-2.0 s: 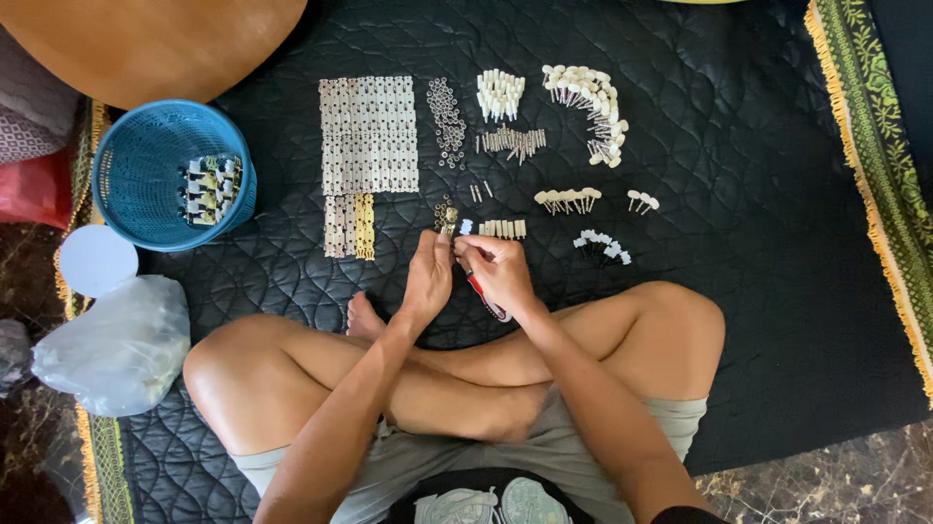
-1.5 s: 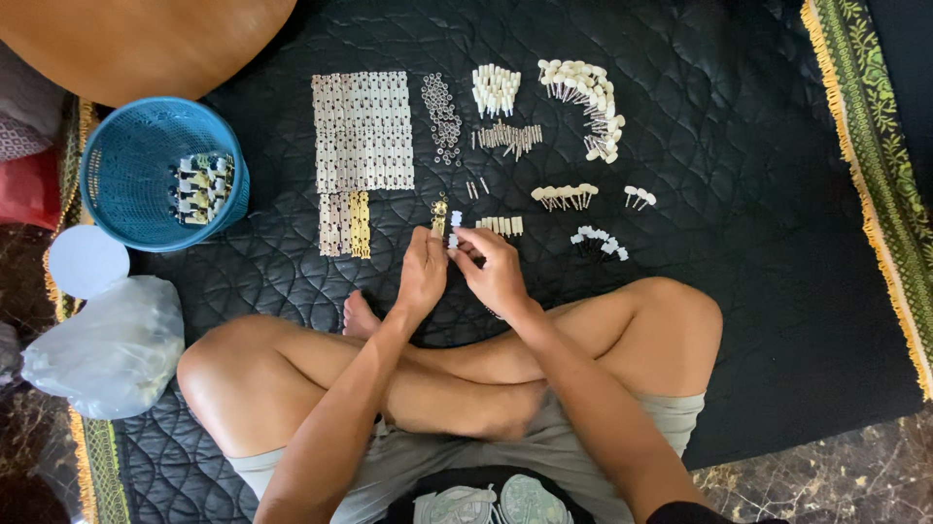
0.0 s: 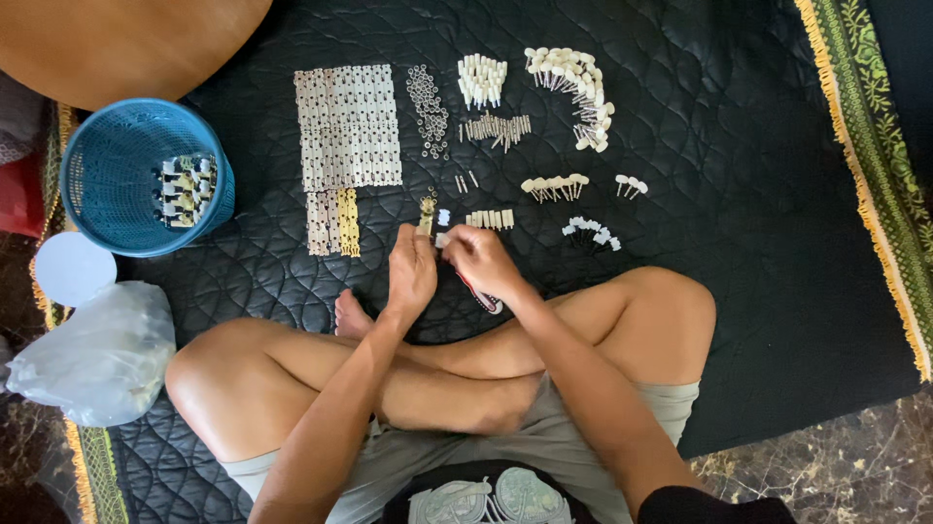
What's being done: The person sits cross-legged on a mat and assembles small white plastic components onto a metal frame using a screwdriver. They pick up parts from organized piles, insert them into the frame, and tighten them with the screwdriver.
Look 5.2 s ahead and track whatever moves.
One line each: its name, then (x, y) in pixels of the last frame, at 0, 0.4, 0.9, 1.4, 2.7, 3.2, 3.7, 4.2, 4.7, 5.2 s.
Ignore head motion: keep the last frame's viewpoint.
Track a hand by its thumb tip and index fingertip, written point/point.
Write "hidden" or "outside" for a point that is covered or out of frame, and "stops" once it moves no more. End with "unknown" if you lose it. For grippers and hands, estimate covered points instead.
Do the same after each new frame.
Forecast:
gold metal tuner frame with white knobs: (426, 221) (419, 213) (424, 213) (451, 225) (453, 244) (454, 243) (448, 230) (374, 190) (381, 191) (396, 195)
left hand: (417, 229)/(425, 244) (422, 233)/(432, 234) (424, 234)/(435, 224) (447, 242)/(449, 230) (461, 255)/(465, 241) (459, 256)/(468, 248) (446, 248)/(454, 232) (378, 213)/(380, 193) (384, 214)/(384, 193) (399, 221)/(398, 196)
right hand: (453, 238)/(443, 247) (502, 226)/(497, 204) (503, 233)/(505, 227) (457, 232)/(453, 225) (457, 248)/(456, 236) (453, 251)/(450, 242) (457, 244)/(453, 230) (433, 229)/(430, 225) (422, 232)/(428, 226) (425, 236)/(430, 233)

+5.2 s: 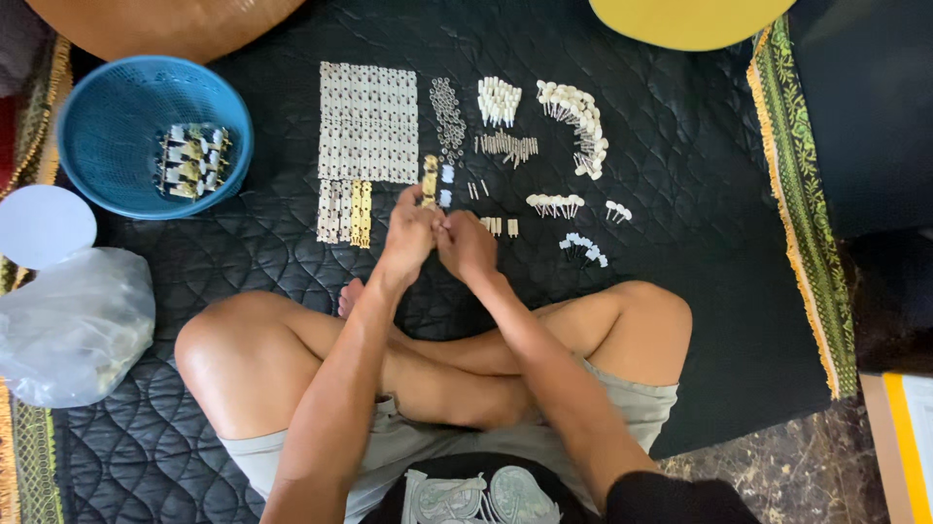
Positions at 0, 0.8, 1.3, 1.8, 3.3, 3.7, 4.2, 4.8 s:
gold metal tuner frame with white knobs: (430, 185) (474, 229) (476, 229) (476, 230) (444, 206) (434, 201) (398, 191) (410, 197)
small brass gear: (442, 224) (481, 232) (482, 233) (482, 235) hidden hidden hidden hidden
left hand: (431, 209)/(428, 187) (464, 245)/(471, 221) (466, 248)/(472, 222) (468, 248)/(471, 222) (444, 227)/(448, 214) (434, 225)/(438, 208) (404, 212)/(407, 199) (414, 216)/(414, 206)
right hand: (444, 230)/(447, 228) (487, 236)/(486, 232) (485, 235)/(483, 230) (485, 237)/(482, 233) (482, 247)/(474, 243) (487, 247)/(486, 244) (509, 243)/(504, 237) (554, 216)/(550, 209)

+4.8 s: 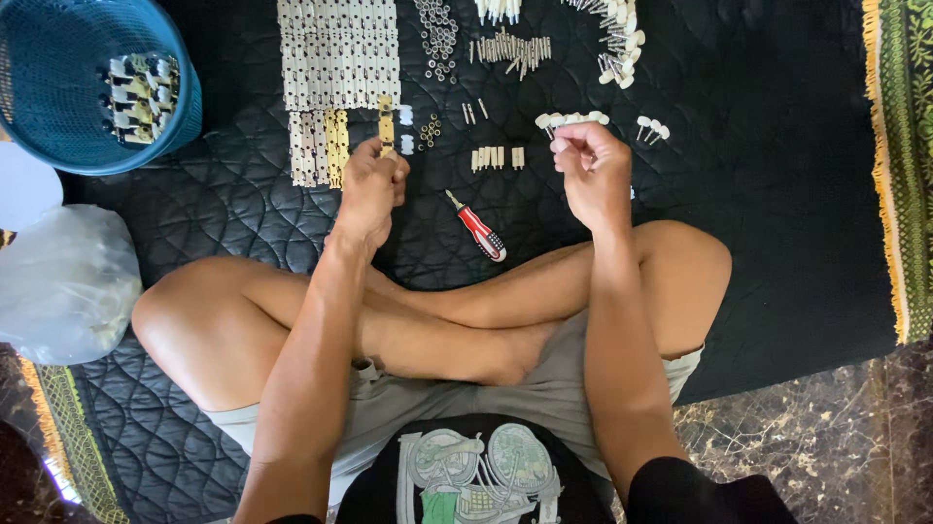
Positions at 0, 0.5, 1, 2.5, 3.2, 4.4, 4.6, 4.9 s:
gold metal tuner frame with white knobs: (386, 131) (441, 157) (454, 168) (442, 160) (450, 162) (455, 177) stops
left hand: (392, 155)/(393, 141) (434, 183)/(441, 164) (443, 189)/(452, 171) (439, 182)/(447, 174) (443, 183)/(447, 175) (455, 196)/(465, 193) stops
right hand: (560, 146)/(555, 137) (497, 156)/(492, 150) (460, 168)/(449, 168) (519, 169)/(514, 168) (491, 178)/(493, 181) (461, 176)/(466, 178) (456, 175)/(464, 178) (453, 176)/(462, 179)

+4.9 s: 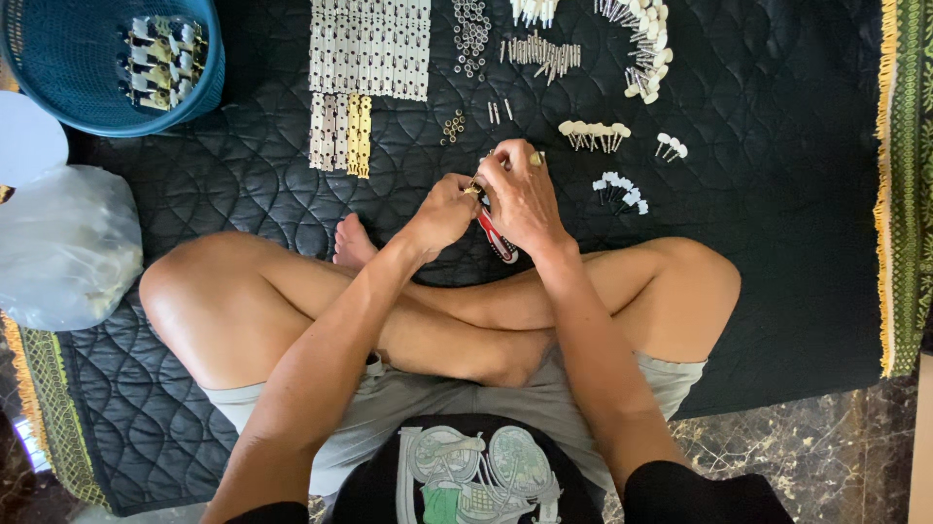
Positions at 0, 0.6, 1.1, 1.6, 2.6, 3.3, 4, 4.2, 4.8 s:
gold metal tuner frame with white knobs: (477, 179) (478, 173) (478, 174) (479, 174) (479, 174) (469, 152) stops
screwdriver with flag-patterned handle: (493, 234) (493, 234) (493, 234) (493, 234) (493, 234) (488, 227) (515, 192) (509, 193) (505, 195)
left hand: (472, 195)/(480, 191) (472, 194)/(480, 190) (473, 194)/(483, 194) (473, 193)/(483, 187) (473, 194)/(479, 188) (459, 175)/(465, 160) (453, 172)/(457, 152) stops
right hand: (477, 177)/(486, 180) (475, 173)/(474, 175) (477, 174)/(478, 177) (482, 172)/(477, 171) (493, 182)/(480, 180) (484, 243)/(499, 215) (517, 197)/(522, 177) (509, 201)/(515, 182) (505, 202)/(512, 185)

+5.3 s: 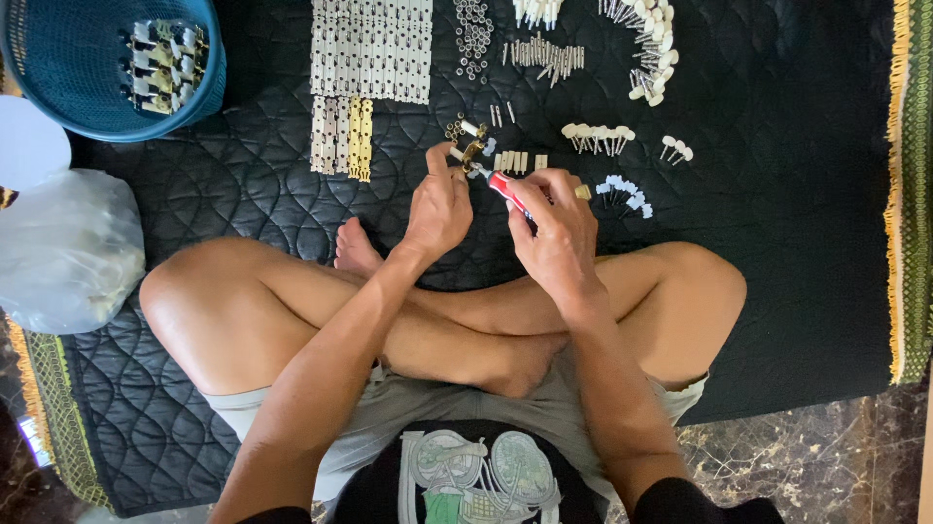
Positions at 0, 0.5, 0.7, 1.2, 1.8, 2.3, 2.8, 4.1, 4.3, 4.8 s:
gold metal tuner frame with white knobs: (469, 151) (460, 146) (460, 142) (461, 141) (459, 140) stops
white plastic roller post: (456, 153) (447, 144) (445, 142) (446, 141) (444, 141) (444, 141) (440, 137) stops
left hand: (456, 177)/(452, 144) (451, 172)/(438, 130) (449, 170)/(434, 124) (445, 169)/(433, 126) (444, 167)/(429, 125) (444, 167)/(428, 123) (441, 166)/(425, 122) stops
right hand: (508, 203)/(506, 187) (501, 210)/(531, 187) (508, 197)/(516, 185) (521, 184)/(517, 178) (513, 199)/(526, 178) (523, 185)/(516, 179) (516, 190)/(520, 182) (506, 198)/(514, 180) (506, 196)/(509, 178) (500, 202)/(520, 175)

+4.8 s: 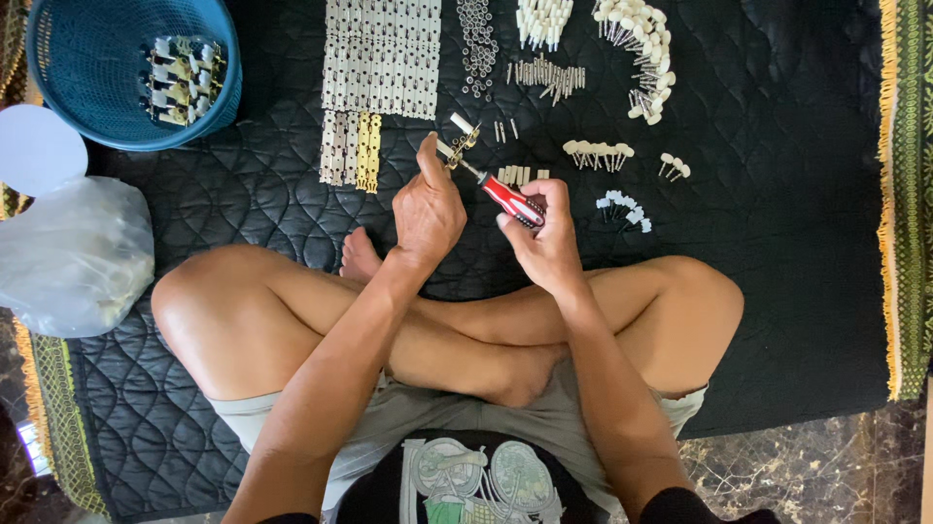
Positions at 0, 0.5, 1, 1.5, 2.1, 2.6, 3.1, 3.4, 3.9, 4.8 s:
gold metal tuner frame with white knobs: (461, 148) (462, 150) (465, 149) (462, 149) (467, 154) (471, 155) (480, 152) (407, 127) (427, 141) (457, 164)
screwdriver with flag-patterned handle: (504, 196) (505, 195) (503, 197) (505, 196) (502, 200) (509, 201) (505, 211) (492, 230) (495, 240) (495, 240)
left hand: (443, 175)/(430, 134) (444, 174)/(431, 133) (448, 175)/(434, 134) (444, 174)/(431, 134) (448, 180)/(434, 139) (451, 183)/(441, 139) (459, 180)/(448, 135) (414, 160)/(414, 121) (425, 147)/(442, 141) (465, 176)/(466, 149)
right hand: (503, 214)/(524, 188) (511, 206)/(517, 191) (514, 204)/(513, 189) (511, 212)/(526, 190) (505, 212)/(506, 191) (506, 211)/(518, 200) (517, 200)/(502, 212) (496, 237)/(495, 226) (562, 203)/(564, 190) (613, 204)/(609, 195)

